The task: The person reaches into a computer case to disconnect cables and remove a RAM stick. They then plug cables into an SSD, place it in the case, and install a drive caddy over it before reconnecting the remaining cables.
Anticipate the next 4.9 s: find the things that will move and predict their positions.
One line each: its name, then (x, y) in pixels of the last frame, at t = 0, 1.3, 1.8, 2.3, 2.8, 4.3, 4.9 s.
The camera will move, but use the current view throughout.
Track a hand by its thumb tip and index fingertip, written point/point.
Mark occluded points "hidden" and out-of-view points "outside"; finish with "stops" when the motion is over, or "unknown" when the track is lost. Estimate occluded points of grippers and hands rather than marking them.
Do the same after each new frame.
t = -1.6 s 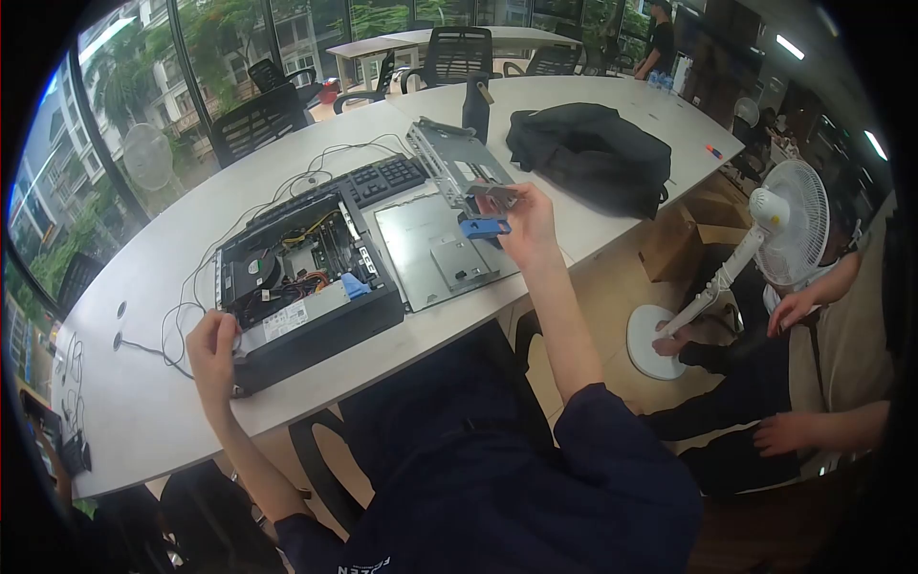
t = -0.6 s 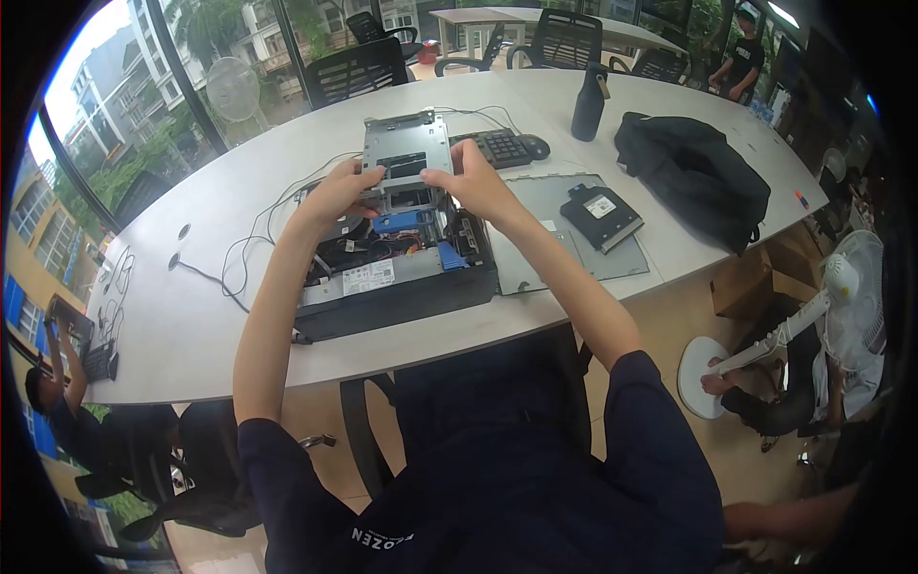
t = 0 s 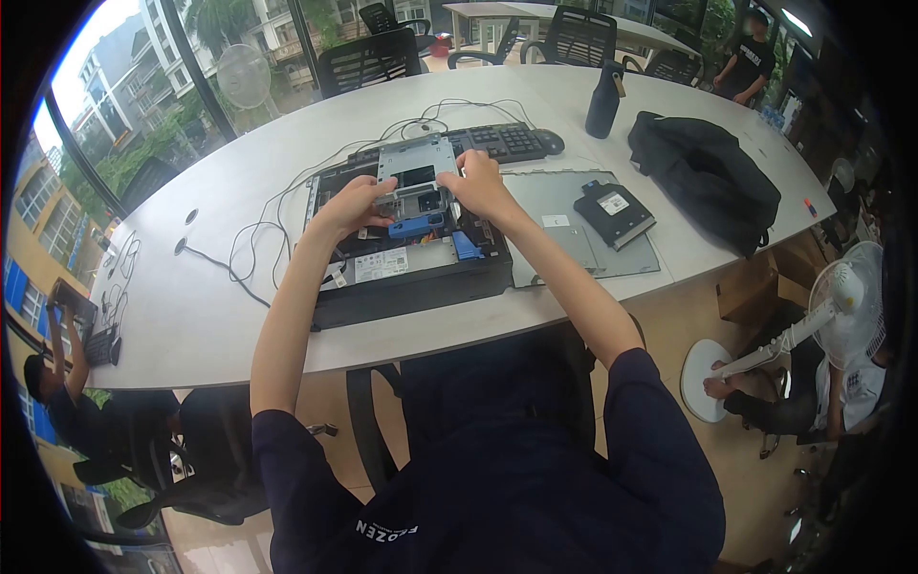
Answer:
left hand: (396, 177)/(393, 193) (416, 199)/(397, 208) (410, 200)/(396, 214) (407, 205)/(400, 210) (407, 228)/(388, 182) (392, 250)/(406, 242) (401, 247)/(406, 239)
right hand: (438, 180)/(459, 170) (425, 188)/(466, 175) (428, 184)/(468, 163) (418, 203)/(421, 188) (407, 185)/(433, 188) (396, 198)/(423, 184) (396, 201)/(422, 185)

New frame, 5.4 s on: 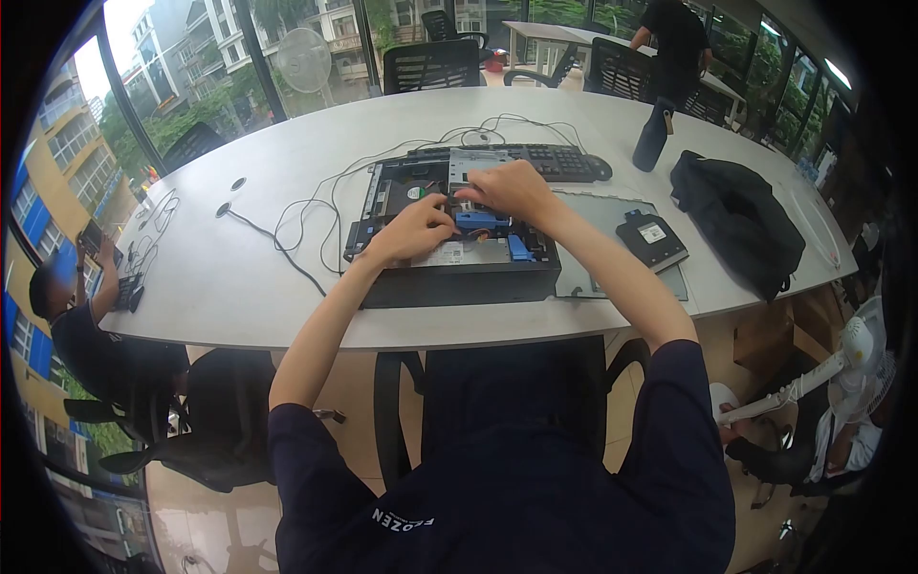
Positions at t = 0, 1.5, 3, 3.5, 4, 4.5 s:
left hand: (449, 226)/(456, 224) (463, 245)/(468, 236) stops
right hand: (461, 198)/(487, 189) (463, 200)/(488, 190) (466, 226)/(482, 195) (473, 230)/(484, 194) (483, 233)/(482, 200) (483, 234)/(485, 200)

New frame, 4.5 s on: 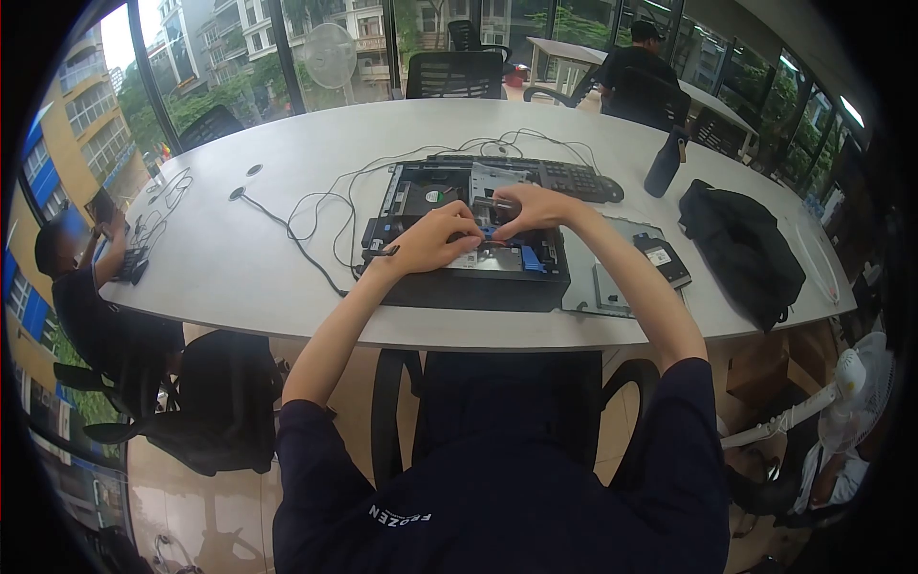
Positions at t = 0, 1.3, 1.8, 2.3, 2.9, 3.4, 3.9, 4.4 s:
left hand: (477, 244)/(479, 239) (476, 239)/(475, 238) (476, 239)/(475, 237) (475, 238)/(476, 234) (492, 200)/(474, 194) (492, 206)/(484, 187) (478, 205)/(473, 175) (484, 208)/(467, 196)
right hand: (498, 242)/(502, 210) (495, 241)/(494, 209) (489, 245)/(503, 223) (482, 221)/(501, 224) stops

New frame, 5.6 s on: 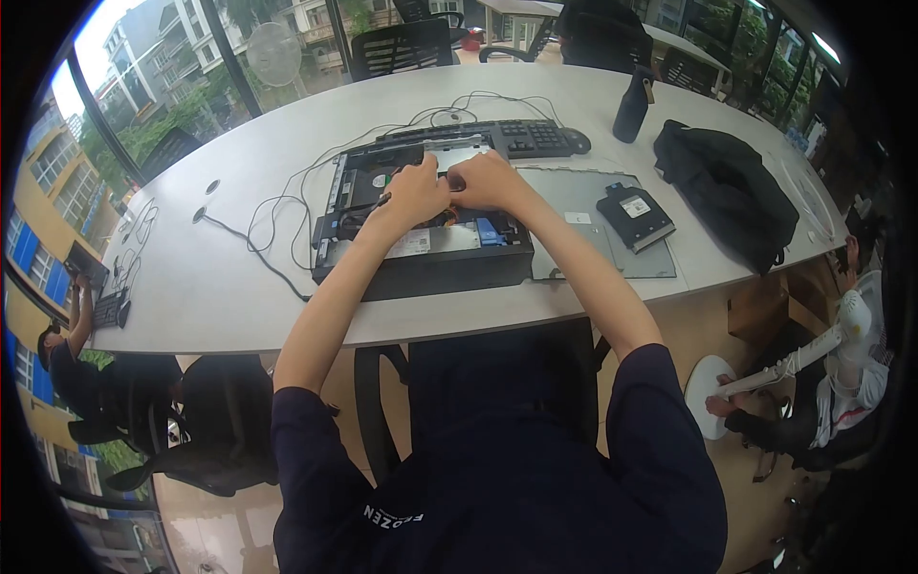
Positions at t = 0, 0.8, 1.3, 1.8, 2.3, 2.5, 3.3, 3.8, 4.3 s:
black SATA data cable: hidden hidden (415, 191) (357, 224) (331, 203) (321, 189) (383, 219) stops
multicolored SATA power cable: (449, 215) (449, 213) (429, 214) (435, 207) (439, 196) (435, 190) (440, 184) (419, 197) (426, 194)
left hand: (442, 181)/(432, 168) (422, 215)/(427, 199) (411, 201)/(416, 161) (368, 230)/(347, 202) (343, 208)/(353, 210) (336, 204)/(345, 203) (389, 224)/(384, 224) (381, 227)/(379, 226) (385, 231)/(381, 231)
right hand: (443, 199)/(461, 190) (441, 191)/(448, 179) (427, 215)/(429, 205) (432, 222)/(438, 213) (436, 217)/(440, 209) (435, 207)/(443, 212) (444, 208)/(442, 199) (418, 208)/(429, 202) (421, 195)/(429, 199)

